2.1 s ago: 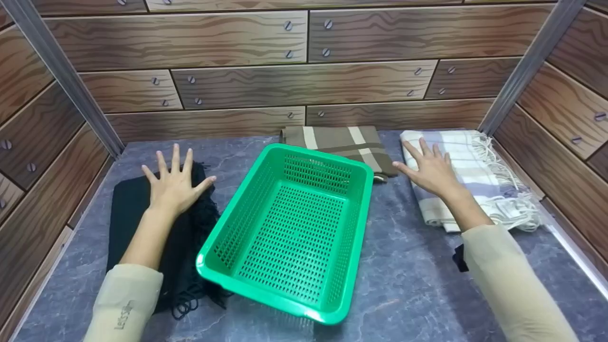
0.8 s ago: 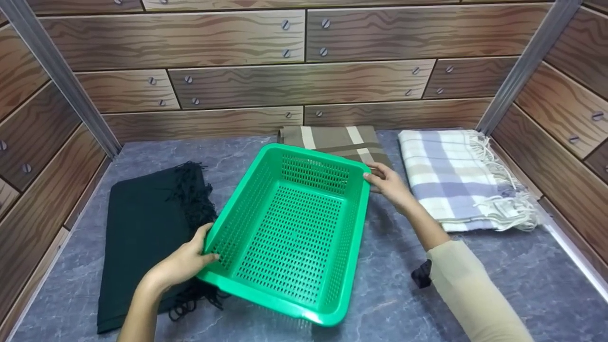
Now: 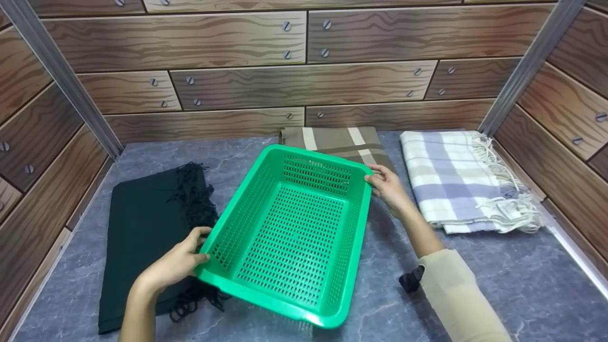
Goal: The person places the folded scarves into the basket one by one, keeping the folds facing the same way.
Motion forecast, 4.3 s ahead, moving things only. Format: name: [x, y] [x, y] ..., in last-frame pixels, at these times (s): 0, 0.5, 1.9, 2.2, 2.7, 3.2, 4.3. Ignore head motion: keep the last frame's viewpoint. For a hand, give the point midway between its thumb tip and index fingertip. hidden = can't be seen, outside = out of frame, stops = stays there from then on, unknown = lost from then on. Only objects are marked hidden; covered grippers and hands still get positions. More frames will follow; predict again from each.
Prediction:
green plastic basket: [291, 234] [291, 235] [299, 235] [300, 235] [301, 235] [305, 233] [307, 232]
left hand: [225, 242] [225, 238] [226, 236] [229, 242] [229, 236] [229, 230] [233, 237]
right hand: [373, 176] [379, 180] [392, 189] [391, 188] [396, 191] [399, 195] [402, 191]

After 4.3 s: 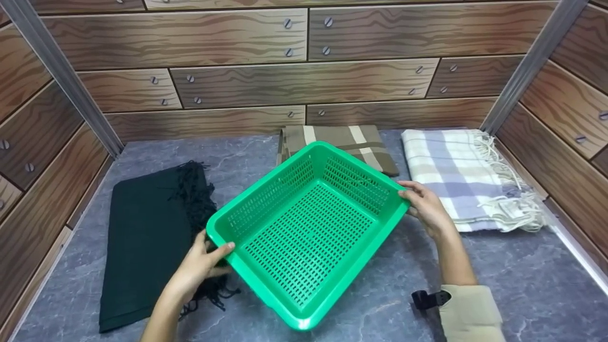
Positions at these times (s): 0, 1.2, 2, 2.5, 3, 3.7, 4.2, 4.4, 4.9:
green plastic basket: [308, 231] [310, 229] [310, 227] [310, 227] [311, 224] [314, 220] stops
left hand: [234, 236] [236, 231] [246, 236] [244, 237] [243, 227] [243, 219] [250, 233] [249, 232] [247, 226]
right hand: [404, 190] [408, 198] [404, 194] [406, 198] [408, 203] [409, 204] [404, 198] [404, 199] [406, 203]

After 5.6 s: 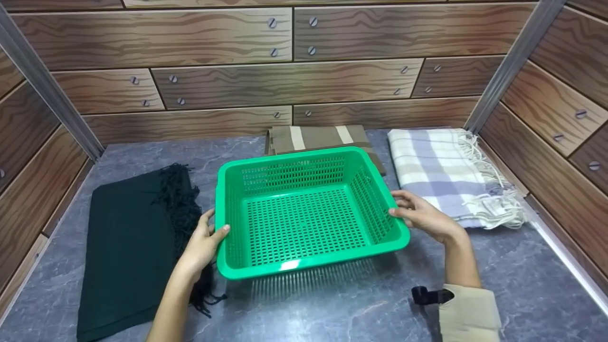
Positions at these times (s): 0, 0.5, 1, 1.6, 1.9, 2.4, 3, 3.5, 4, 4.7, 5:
green plastic basket: [306, 214] [306, 214] [307, 209] [309, 206] stops
right hand: [394, 205] [392, 202] [393, 203] [395, 202] [397, 200] [399, 200] [399, 200] [400, 199] [400, 198] [412, 184] [393, 196]

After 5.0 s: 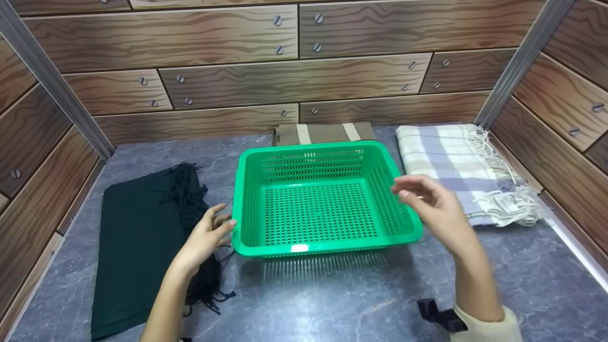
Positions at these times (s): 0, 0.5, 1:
left hand: [243, 214] [229, 218] [203, 224]
right hand: [403, 193] [348, 222] [301, 266]

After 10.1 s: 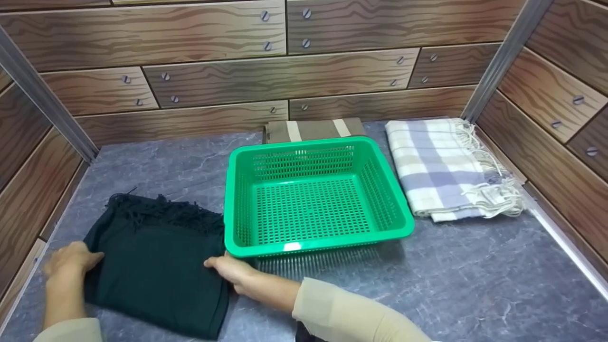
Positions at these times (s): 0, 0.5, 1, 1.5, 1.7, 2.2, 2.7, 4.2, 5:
dark green fringed scarf: [157, 265] [157, 265] [158, 265] [159, 264] [157, 264] [154, 264] [149, 263] [129, 265] [123, 258]
left hand: [109, 255] [108, 243] [113, 244] [118, 239] [116, 234] [107, 230] [101, 225] [69, 228] [59, 227]
right hand: [229, 255] [229, 257] [229, 259] [231, 256] [229, 255] [224, 257] [221, 258] [206, 256] [204, 248]

